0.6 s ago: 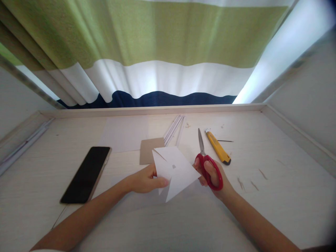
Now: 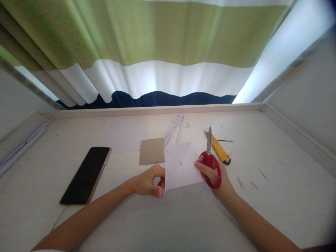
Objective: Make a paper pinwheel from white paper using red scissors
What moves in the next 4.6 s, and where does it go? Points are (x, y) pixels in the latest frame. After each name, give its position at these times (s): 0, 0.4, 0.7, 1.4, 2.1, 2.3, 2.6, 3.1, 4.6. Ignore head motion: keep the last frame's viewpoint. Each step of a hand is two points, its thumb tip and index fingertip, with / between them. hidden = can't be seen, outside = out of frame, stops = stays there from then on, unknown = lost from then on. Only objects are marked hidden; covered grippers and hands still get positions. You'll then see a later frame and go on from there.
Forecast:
red-handled scissors: (209, 159) (219, 157) (221, 158) (206, 169) (190, 188) (190, 194) (190, 192) stops
white paper square with center hole: (181, 165) (186, 156) (191, 153) (177, 168) (152, 141) (153, 142) (156, 146) stops
left hand: (163, 193)/(159, 191) (169, 191)/(159, 181) (174, 190)/(161, 186) (181, 181)/(177, 199) (160, 155)/(154, 177) (163, 156)/(157, 179) (166, 160)/(160, 183) stops
right hand: (195, 163)/(199, 163) (202, 158)/(206, 160) (205, 157)/(209, 158) (189, 173)/(196, 174) (184, 194)/(184, 198) (184, 197)/(181, 205) (184, 193)/(182, 203) stops

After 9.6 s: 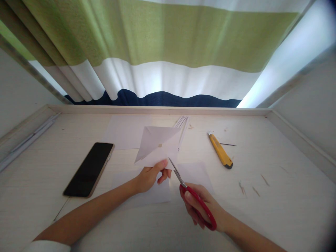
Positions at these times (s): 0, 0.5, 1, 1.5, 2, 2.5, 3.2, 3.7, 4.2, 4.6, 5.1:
white paper square with center hole: (160, 146) (159, 146) (160, 149) (160, 149) (161, 149) (162, 151) (162, 151) (163, 151) stops
left hand: (167, 160)/(162, 181) (167, 159)/(164, 180) (170, 163)/(166, 184) (169, 162)/(167, 183) (170, 162)/(165, 184) (171, 164)/(164, 186) (171, 164)/(165, 186) (172, 165)/(162, 187) (172, 166)/(161, 187) (173, 166)/(161, 187) (174, 169)/(161, 189)
right hand: (183, 192)/(185, 206) (183, 192)/(184, 202) (183, 191)/(184, 201) (184, 191)/(186, 203) (183, 190)/(185, 199) (184, 190)/(185, 201) (183, 191)/(184, 199) (183, 192)/(184, 200) (182, 191)/(184, 200) (183, 191)/(186, 202) (184, 192)/(184, 200)

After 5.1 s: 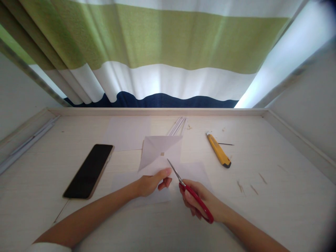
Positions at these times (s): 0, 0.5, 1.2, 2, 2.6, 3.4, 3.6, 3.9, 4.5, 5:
red-handled scissors: (188, 190) (189, 190) (189, 191) (202, 169) (203, 171) (196, 182) (191, 191) (188, 193) (188, 191) (189, 190)
white paper square with center hole: (162, 154) (162, 155) (160, 152) (171, 171) (176, 161) (165, 141) (159, 138) (160, 139) (164, 142) (164, 141)
left hand: (172, 169)/(160, 188) (173, 169)/(161, 189) (169, 167)/(160, 187) (164, 187)/(150, 186) (181, 180)/(176, 193) (164, 157)/(156, 177) (160, 154)/(154, 174) (161, 155)/(155, 176) (164, 158)/(160, 180) (165, 157)/(158, 181)
right hand: (182, 191)/(183, 199) (182, 191)/(185, 201) (180, 196)/(186, 203) (188, 178)/(193, 174) (188, 175)/(195, 177) (196, 184)/(187, 188) (184, 197)/(183, 197) (179, 197)/(181, 201) (182, 193)/(181, 200) (182, 193)/(181, 198)

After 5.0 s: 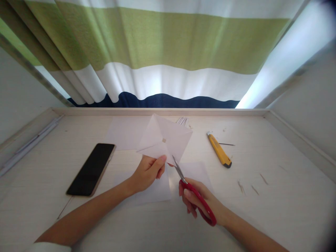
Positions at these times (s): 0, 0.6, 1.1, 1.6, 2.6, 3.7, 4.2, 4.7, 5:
right hand: (183, 191)/(181, 197) (183, 189)/(182, 197) (183, 190)/(186, 200) (182, 192)/(186, 202) (182, 191)/(186, 201) (181, 190)/(185, 200) stops

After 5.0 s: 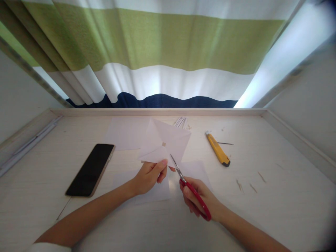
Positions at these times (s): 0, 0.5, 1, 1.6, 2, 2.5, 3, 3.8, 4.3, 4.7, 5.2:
white paper square with center hole: (164, 144) (164, 144) (165, 146) (165, 147) (167, 148) (167, 149) stops
left hand: (167, 159)/(161, 182) (167, 159)/(161, 182) (168, 161)/(161, 183) (168, 162)/(161, 184) (169, 164)/(162, 186) (170, 164)/(161, 186) (170, 164)/(162, 186) (170, 166)/(166, 185) (172, 167)/(166, 187) stops

